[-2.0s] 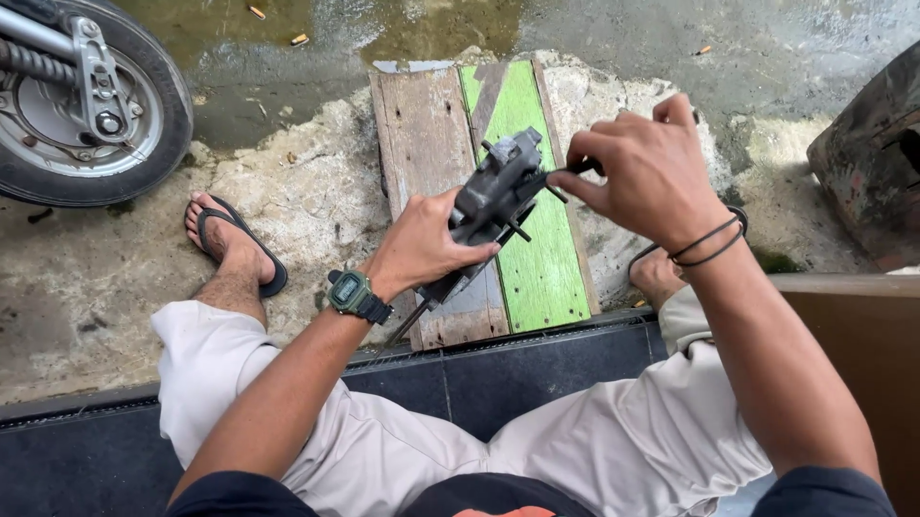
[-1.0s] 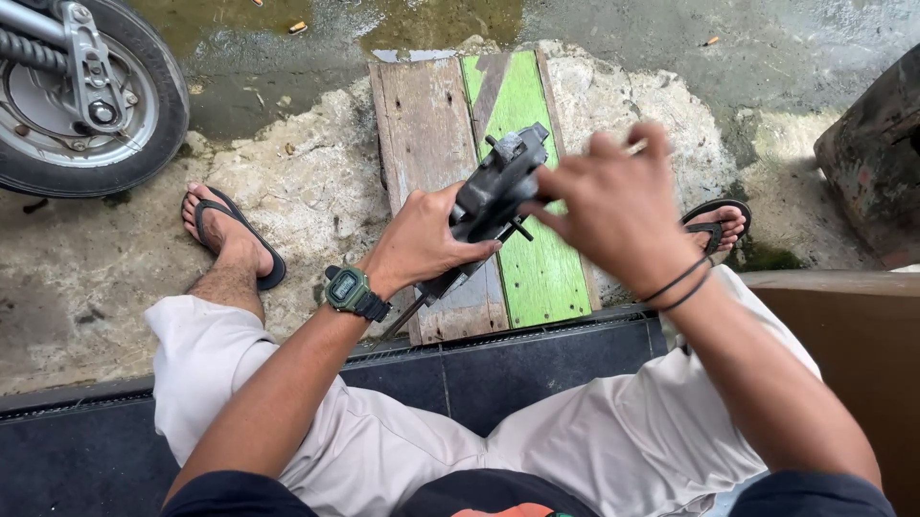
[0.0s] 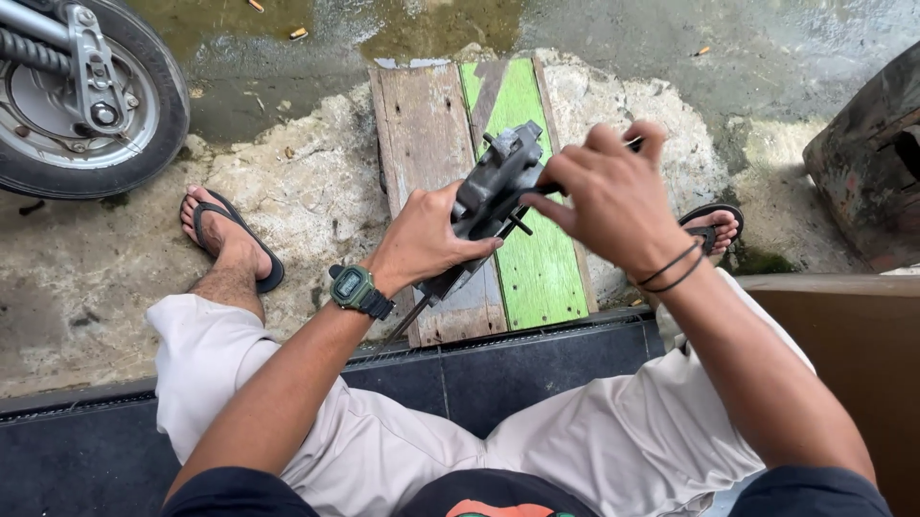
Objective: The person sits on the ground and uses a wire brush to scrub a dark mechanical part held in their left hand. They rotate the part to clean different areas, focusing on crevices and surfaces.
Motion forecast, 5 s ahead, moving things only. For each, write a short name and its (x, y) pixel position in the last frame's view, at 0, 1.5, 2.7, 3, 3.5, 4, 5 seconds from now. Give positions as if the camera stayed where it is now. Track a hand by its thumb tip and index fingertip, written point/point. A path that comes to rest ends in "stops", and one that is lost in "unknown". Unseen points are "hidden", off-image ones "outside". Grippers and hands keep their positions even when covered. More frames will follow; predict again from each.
black-handled wire brush: (552, 188) (517, 196) (515, 195) (547, 172) (532, 173) (521, 192) (522, 202)
left hand: (503, 244)/(488, 202) (490, 220)/(474, 223) (496, 223)/(491, 215) stops
right hand: (523, 203)/(547, 184) (519, 207)/(534, 207) (523, 201)/(541, 208) (542, 183)/(562, 183) (534, 192)/(549, 191) (529, 202)/(543, 204) (522, 213)/(539, 214)

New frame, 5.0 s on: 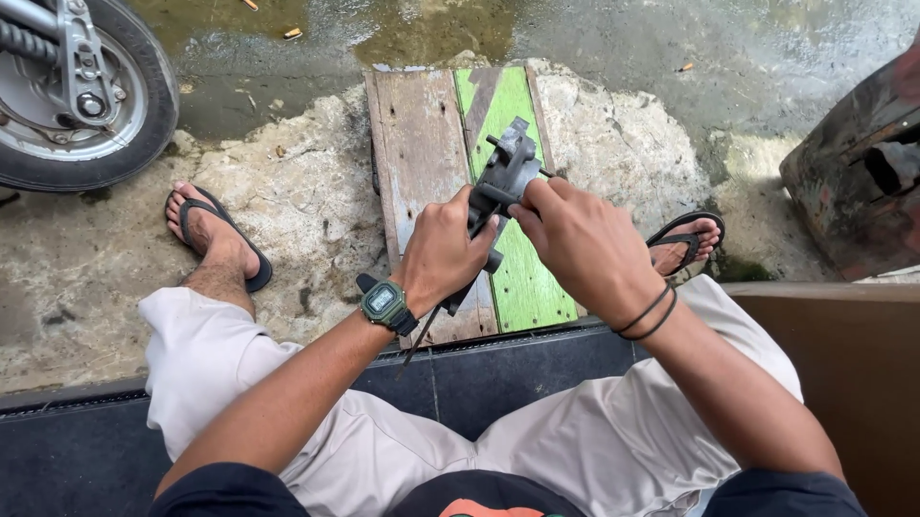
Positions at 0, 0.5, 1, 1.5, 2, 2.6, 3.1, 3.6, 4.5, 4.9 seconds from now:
dark grey metal engine casing: (490, 198) (489, 200) (486, 198) (488, 195) (494, 193) (497, 189) (500, 191) (497, 193) (507, 198) (513, 195)
black-handled wire brush: (517, 203) (509, 200) (529, 181) (511, 203) (524, 191) (508, 211) (522, 197) (522, 201) (526, 194) (543, 201)
left hand: (492, 220)/(486, 211) (491, 221)/(485, 215) (489, 222)/(483, 214) (494, 223)/(485, 209) (493, 223)/(493, 198) (496, 225)/(497, 207) (502, 223)/(502, 209) (499, 223)/(498, 207) (517, 228)/(518, 211) (514, 226)/(515, 208)
right hand: (517, 213)/(533, 214) (515, 207)/(531, 207) (531, 189)/(544, 191) (517, 215)/(532, 217) (529, 204)/(545, 208) (514, 230)/(532, 230) (532, 217)/(544, 220) (525, 216)/(545, 217) (534, 210)/(546, 217) (545, 212)/(567, 219)

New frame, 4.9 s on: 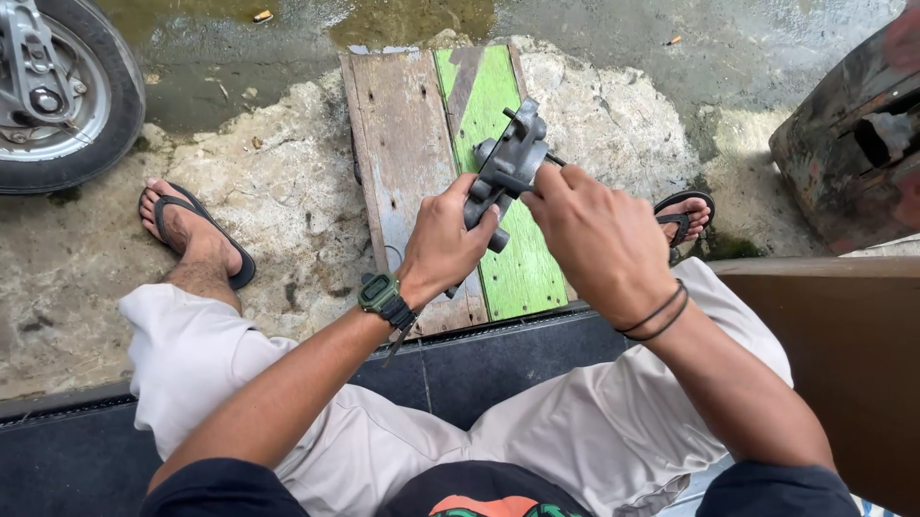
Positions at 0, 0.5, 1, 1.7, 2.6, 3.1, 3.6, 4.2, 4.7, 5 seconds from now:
dark grey metal engine casing: (494, 182) (488, 185) (464, 186) (455, 190) (459, 201) (461, 183) (466, 186) (465, 189) (475, 175) (485, 176)
black-handled wire brush: (525, 188) (520, 170) (561, 151) (526, 161) (512, 178) (562, 130) (568, 146) (544, 141) (559, 136) (576, 143)
left hand: (497, 215)/(497, 196) (487, 214)/(490, 197) (457, 211)/(458, 192) (448, 205)/(459, 166) (453, 213)/(461, 192) (447, 185)/(460, 173) (460, 198)/(458, 176) (459, 202)/(449, 192) (472, 187)/(478, 159) (483, 190)/(489, 161)
right hand: (527, 200)/(550, 206) (523, 186)/(544, 186) (549, 159)/(557, 147) (498, 178)/(506, 164) (483, 196)/(497, 178) (530, 147)/(562, 130) (545, 157)/(571, 150) (536, 156)/(554, 141) (529, 149)/(562, 141) (543, 154)/(567, 145)

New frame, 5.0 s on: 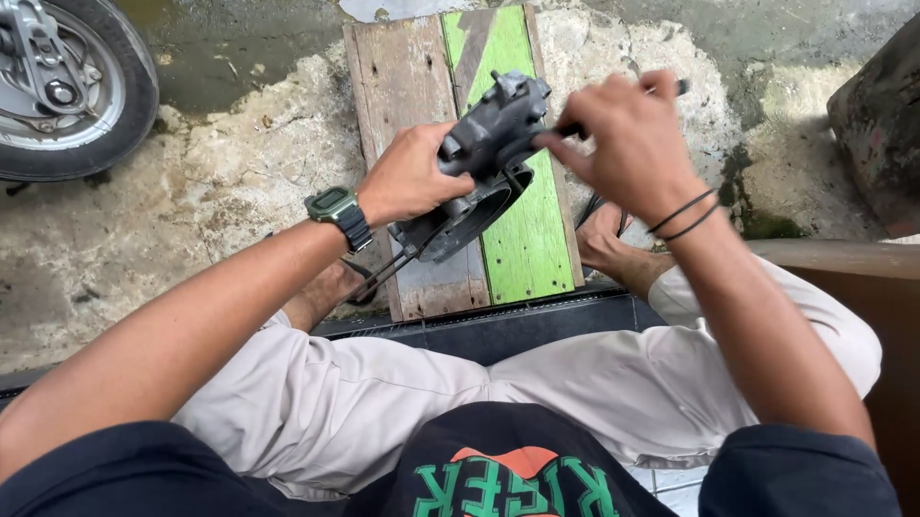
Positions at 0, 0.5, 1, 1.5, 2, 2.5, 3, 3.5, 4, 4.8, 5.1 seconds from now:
dark grey metal engine casing: (474, 167) (482, 164) (479, 159) (470, 158) (463, 150) (466, 155) (464, 159) (459, 158) (470, 157) (475, 164) (460, 159)
black-handled wire brush: (571, 131) (582, 126) (552, 138) (579, 117) (524, 137) (526, 143) (542, 143) (518, 153) (521, 168) (552, 145) (528, 156)
left hand: (471, 182)/(479, 150) (479, 183)/(486, 157) (475, 176)/(478, 156) (463, 171)/(466, 151) (463, 161)/(451, 158) (471, 162)/(463, 157) (470, 169)/(465, 158) (459, 165)/(452, 156) (472, 173)/(466, 161) (491, 171)/(480, 162) (477, 163)/(466, 156)
right hand: (534, 144)/(562, 133) (545, 145)/(579, 129) (522, 153)/(548, 135) (546, 122)/(580, 119) (503, 131)/(517, 140) (515, 136)/(524, 137) (530, 129)/(539, 136) (500, 145)/(512, 148) (499, 157)/(515, 162) (543, 132)/(546, 140) (519, 144)/(526, 149)

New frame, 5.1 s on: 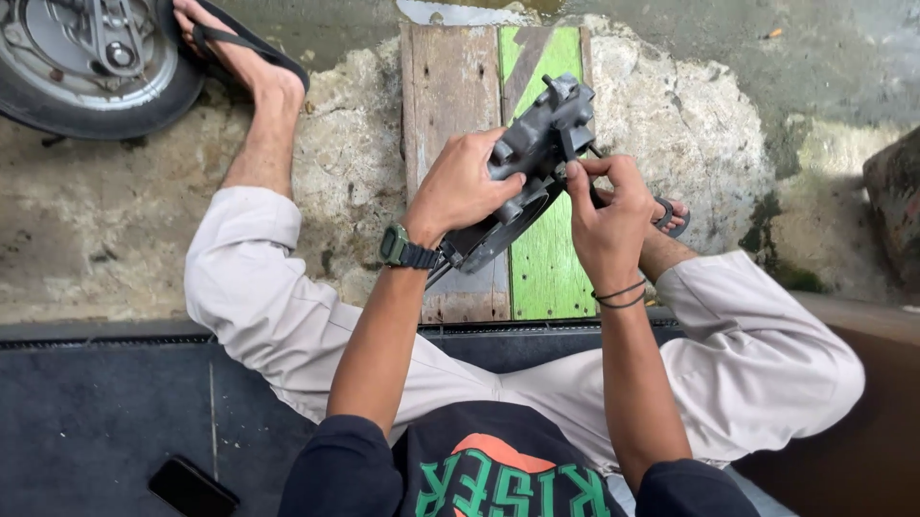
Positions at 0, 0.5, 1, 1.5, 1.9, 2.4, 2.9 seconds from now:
black-handled wire brush: (582, 175) (592, 166) (573, 181) (602, 162) (589, 165) (557, 177) (567, 168)
left hand: (532, 176)/(521, 167) (530, 180)/(519, 174) (527, 182)/(516, 179) (523, 172)/(528, 146) (517, 182)/(508, 177) (504, 171)/(500, 163) (507, 171)/(503, 159)
right hand: (575, 162)/(581, 168) (581, 153)/(590, 160) (558, 172)/(574, 174) (588, 143)/(597, 162) (575, 147)/(582, 154) (542, 162)/(552, 168) (553, 151)/(564, 161)

